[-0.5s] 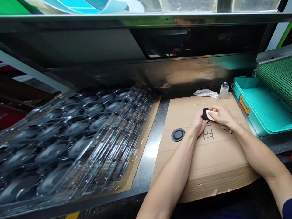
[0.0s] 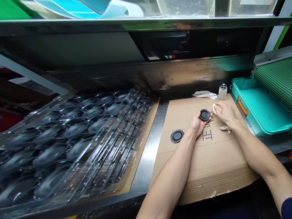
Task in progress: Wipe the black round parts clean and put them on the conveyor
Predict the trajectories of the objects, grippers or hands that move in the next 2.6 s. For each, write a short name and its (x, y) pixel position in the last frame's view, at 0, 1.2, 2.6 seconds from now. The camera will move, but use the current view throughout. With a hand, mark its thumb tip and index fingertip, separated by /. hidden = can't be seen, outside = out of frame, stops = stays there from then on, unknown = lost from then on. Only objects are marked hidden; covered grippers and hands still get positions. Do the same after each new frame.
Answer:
black round part: (205, 115) (195, 111) (205, 115)
small tape-wrapped trimming tool: (225, 128) (206, 120) hidden
left hand: (200, 110)/(207, 110) (188, 108)/(198, 104) (201, 110)/(209, 108)
right hand: (215, 107)/(214, 106) (206, 121)/(209, 124) (205, 116)/(204, 120)

